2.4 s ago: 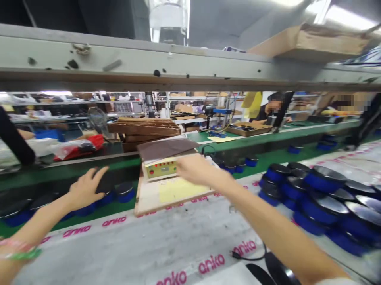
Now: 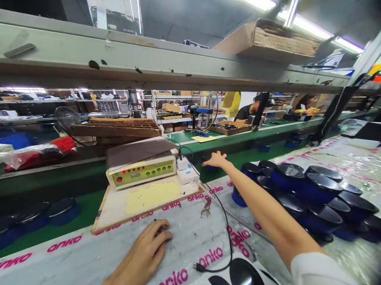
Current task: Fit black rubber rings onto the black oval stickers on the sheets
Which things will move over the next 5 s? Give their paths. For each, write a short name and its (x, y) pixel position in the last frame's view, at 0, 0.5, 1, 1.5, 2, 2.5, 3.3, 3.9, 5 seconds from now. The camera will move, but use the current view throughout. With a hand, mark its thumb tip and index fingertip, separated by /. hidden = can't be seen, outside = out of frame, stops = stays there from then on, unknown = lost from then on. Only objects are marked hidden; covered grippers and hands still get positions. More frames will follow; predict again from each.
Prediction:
blue round casing with black top: (208, 162) (244, 216) (261, 208) (350, 205) (318, 195) (320, 199) outside outside outside
blue round casing with black top: hidden hidden hidden hidden hidden hidden (352, 206) (352, 206) outside
left hand: (162, 241)/(173, 239) (164, 243)/(173, 242) (164, 243)/(172, 242) (166, 240)/(174, 237) (269, 245)/(286, 250) (297, 244)/(317, 252) outside outside outside
right hand: (207, 160)/(211, 155) (235, 227)/(241, 207) (246, 214)/(256, 197) (332, 215)/(327, 185) (295, 202)/(286, 165) (306, 210)/(292, 179) outside outside outside

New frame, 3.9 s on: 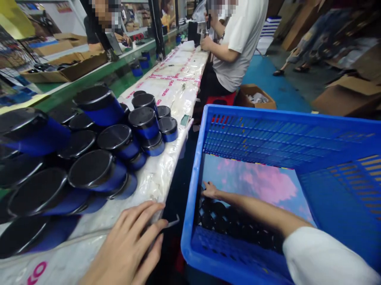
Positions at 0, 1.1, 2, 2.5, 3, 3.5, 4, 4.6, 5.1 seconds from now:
blue round casing with black top: (204, 188) (209, 194) stops
blue round casing with black top: (145, 124) (209, 149) (232, 201) stops
blue round casing with black top: (99, 105) (99, 105) (99, 105) (99, 105) (100, 107) (140, 124) (137, 126) (252, 195) (244, 201)
right hand: (200, 186)/(201, 181) (198, 165)/(205, 141) (226, 201)/(226, 198) (214, 99)/(215, 73) (76, 114)/(104, 90) (133, 135)/(135, 119) (134, 138)/(133, 122) (247, 194)/(245, 190) (238, 190)/(236, 186)

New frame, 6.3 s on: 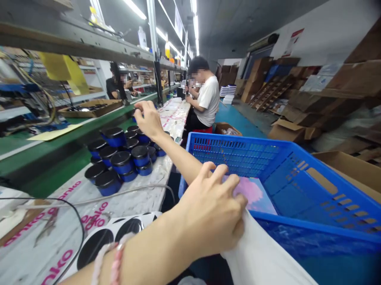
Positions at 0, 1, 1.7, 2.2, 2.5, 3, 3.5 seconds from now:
blue round casing with black top: (114, 137) (118, 133) (171, 170) (168, 170) (171, 168) (172, 166) (172, 169)
blue round casing with black top: (123, 162) (121, 158) (248, 197) (248, 207) hidden hidden hidden
left hand: (238, 217)/(235, 209) (126, 132)/(116, 122) (174, 173)/(177, 157) (175, 175)/(176, 158) (175, 173)/(179, 156) (177, 173)/(175, 158) (175, 181)/(174, 156)
right hand: (139, 110)/(135, 106) (106, 169)/(128, 152) (246, 196)/(246, 193) (246, 208)/(244, 205) (218, 185)/(212, 186) (209, 204)/(202, 194) (196, 209)/(190, 186)

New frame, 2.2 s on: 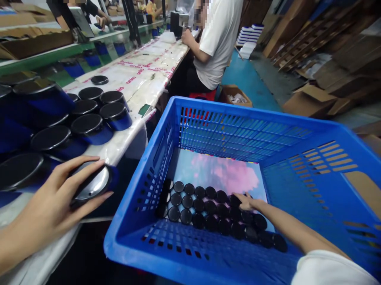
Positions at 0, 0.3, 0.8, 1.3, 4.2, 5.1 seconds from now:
blue round casing with black top: (91, 180) (97, 177) (99, 173) (68, 199) hidden hidden
left hand: (105, 191)/(100, 160) (107, 187)/(103, 157) (104, 192)/(100, 159) (78, 224)/(40, 180) (98, 219)/(109, 203) (104, 217)/(108, 206)
right hand: (233, 202)/(232, 197) (197, 193)/(192, 187) (165, 252)/(164, 215) (130, 272)/(122, 229) unknown

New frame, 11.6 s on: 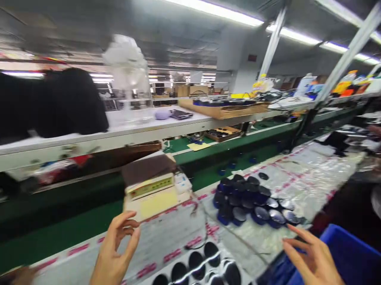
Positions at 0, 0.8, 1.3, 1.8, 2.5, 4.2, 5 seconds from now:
blue round casing with black top: hidden hidden (214, 178) (308, 231) outside hidden hidden
pair of blue round casings with black tops: hidden (239, 186) (239, 188) (360, 276) hidden hidden hidden
pair of blue round casings with black tops: hidden hidden hidden hidden hidden (301, 202) (344, 240)
left hand: (139, 233)/(134, 217) (213, 181)/(213, 176) (214, 182)/(218, 179) (297, 234)/(321, 237) outside outside unknown

